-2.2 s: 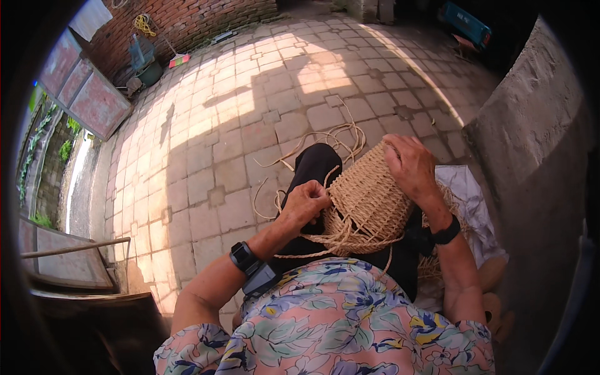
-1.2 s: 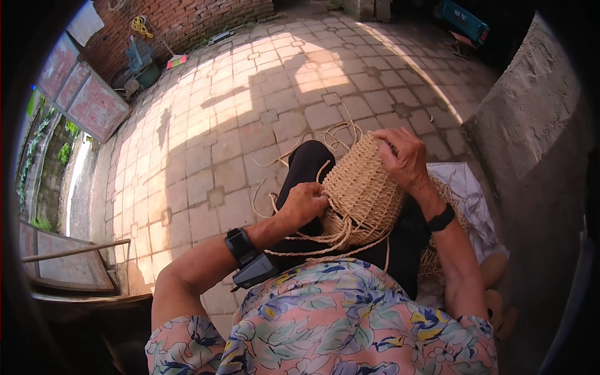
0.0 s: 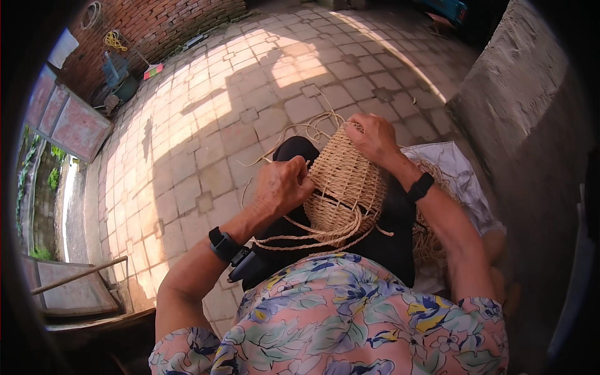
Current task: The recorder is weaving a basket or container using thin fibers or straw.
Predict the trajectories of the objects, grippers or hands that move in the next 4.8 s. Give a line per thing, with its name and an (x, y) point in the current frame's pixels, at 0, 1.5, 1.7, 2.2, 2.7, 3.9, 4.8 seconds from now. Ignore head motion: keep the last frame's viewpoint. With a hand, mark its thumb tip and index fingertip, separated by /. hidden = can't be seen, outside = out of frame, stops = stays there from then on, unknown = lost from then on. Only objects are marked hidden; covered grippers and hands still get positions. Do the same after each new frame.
woven straw basket: (345, 186) (348, 187) (347, 188) (352, 185) (349, 186) (348, 188) (360, 188)
twisted straw strand: (289, 247) (292, 175) (295, 175) (241, 183) (254, 181) (272, 185) (289, 172)
left hand: (308, 184)/(302, 179) (307, 196)/(307, 190) (284, 175)/(282, 173) (186, 160)/(183, 150) (235, 166)/(239, 154) (252, 177)/(248, 188) (312, 191)/(315, 178)
right hand: (351, 128)/(355, 126) (352, 128)/(355, 125) (352, 130)/(352, 128) (356, 128)/(359, 129) (355, 127)/(356, 126) (352, 129)/(354, 130) (401, 140)/(395, 135)

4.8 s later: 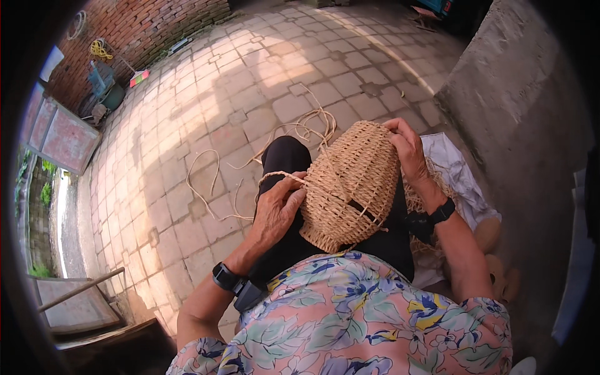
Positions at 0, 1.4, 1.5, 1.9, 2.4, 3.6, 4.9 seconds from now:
twisted straw strand: (277, 173) (278, 192) (276, 193) (276, 191) (276, 193) (278, 200) (273, 191)
left hand: (302, 191)/(304, 178) (299, 208)/(312, 214) (306, 211)/(318, 215) (315, 202)/(321, 203) (324, 206)/(321, 200) (311, 201)/(305, 199) (264, 182)/(258, 182)
right hand: (390, 134)/(383, 129) (379, 134)/(382, 139) (379, 134)/(382, 139) (387, 137)/(390, 141) (384, 137)/(387, 140) (369, 132)/(374, 134) (370, 123)/(376, 129)

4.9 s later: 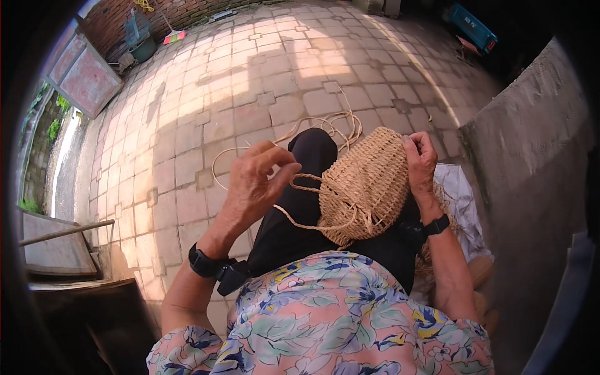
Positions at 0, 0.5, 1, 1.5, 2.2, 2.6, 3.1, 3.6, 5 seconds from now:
twisted straw strand: (302, 176) (304, 188) (315, 204) (319, 201) (319, 202) (320, 202) (317, 228) (357, 216) (312, 177)
left hand: (296, 166)/(289, 164) (291, 192)/(289, 190) (321, 195)/(323, 188) (323, 188)/(321, 186) (325, 188)/(324, 187) (331, 189)/(330, 181) (326, 184)/(320, 187) (350, 190)/(349, 197) (299, 171)/(293, 168)
right hand: (405, 137)/(408, 144) (407, 138)/(409, 144) (407, 138)/(409, 144) (407, 138)/(409, 145) (405, 138)/(407, 145) (406, 138)/(407, 145) (406, 139)/(409, 145) (383, 136)/(391, 133) (385, 134)/(388, 133)

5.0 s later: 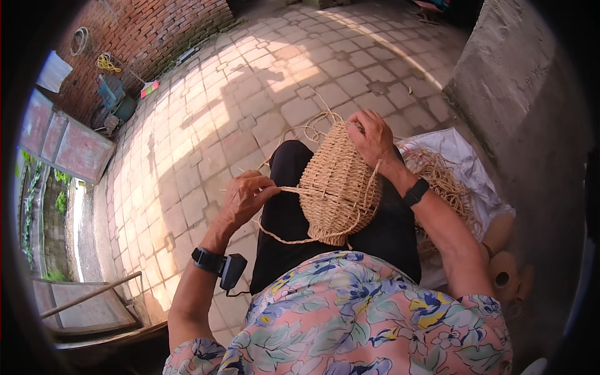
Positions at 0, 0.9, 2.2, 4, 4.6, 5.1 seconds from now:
twisted straw strand: (291, 189) (307, 186) (312, 192) (321, 203) (348, 209) (339, 222)
left hand: (276, 187)/(271, 186) (300, 187)/(298, 183) (309, 192)/(304, 189) (330, 204)/(306, 189) (319, 193)/(310, 190) (315, 191)/(309, 188)
right hand: (351, 126)/(354, 124) (349, 125)/(351, 122) (349, 123)/(351, 122) (375, 174)/(376, 172) (382, 199)/(384, 194) (378, 201)/(380, 193)

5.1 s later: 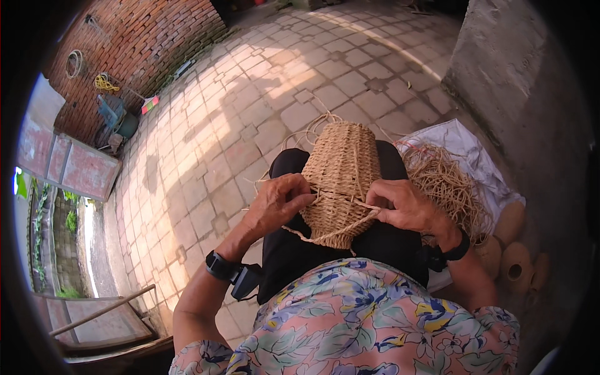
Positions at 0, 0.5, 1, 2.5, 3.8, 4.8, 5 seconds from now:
twisted straw strand: (337, 231) (325, 250) (324, 250) (326, 249) (284, 193) (310, 195) (287, 188)
left hand: (311, 200)/(306, 198) (313, 197)/(309, 192) (317, 194)/(313, 191) (329, 191)/(328, 183) (268, 188)/(267, 178) (295, 198)/(298, 195) (269, 189)/(267, 188)
right hand: (376, 207)/(378, 199) (341, 195)/(341, 192) (344, 200)/(344, 196) (329, 137)/(334, 123) (334, 134)/(339, 127) stops

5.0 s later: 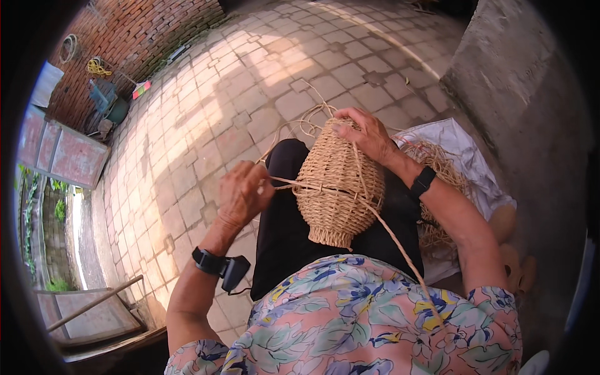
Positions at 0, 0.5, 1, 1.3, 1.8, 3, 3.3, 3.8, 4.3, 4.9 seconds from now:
woven straw basket: (339, 184) (341, 184) (340, 184) (342, 182) (341, 177) (340, 175) (345, 172) (340, 173) stops
twisted straw strand: (283, 181) (213, 191) (224, 212) (225, 210) (232, 206) (257, 186) (262, 173) (264, 174) (265, 173) (259, 179)
left hand: (264, 181)/(262, 180) (127, 212)/(124, 212) (290, 194)/(292, 185) (282, 187)/(280, 187) (287, 198)/(289, 195) (303, 191)/(310, 195) (308, 182)/(312, 188) (311, 190)/(310, 189) (315, 189)/(314, 190) (312, 191)/(307, 194)
right hand: (336, 128)/(339, 117) (338, 127)/(340, 115) (332, 124)/(334, 122) (338, 121)/(340, 119) (351, 119)/(347, 113) (361, 117)/(359, 109) (368, 116)/(366, 108) (365, 117)/(364, 108) (367, 116)/(364, 106) (369, 118)/(371, 110)

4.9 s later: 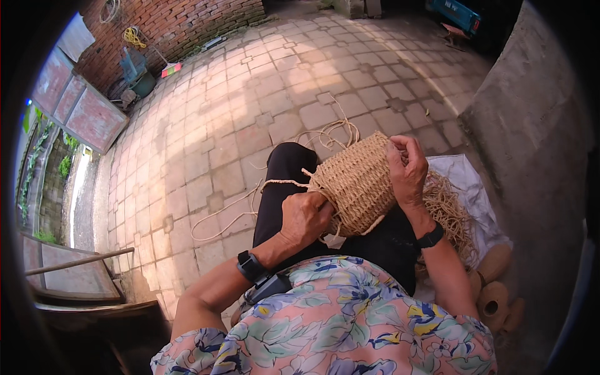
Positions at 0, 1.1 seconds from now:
left hand: (327, 202)/(322, 204) (336, 213)/(335, 217)

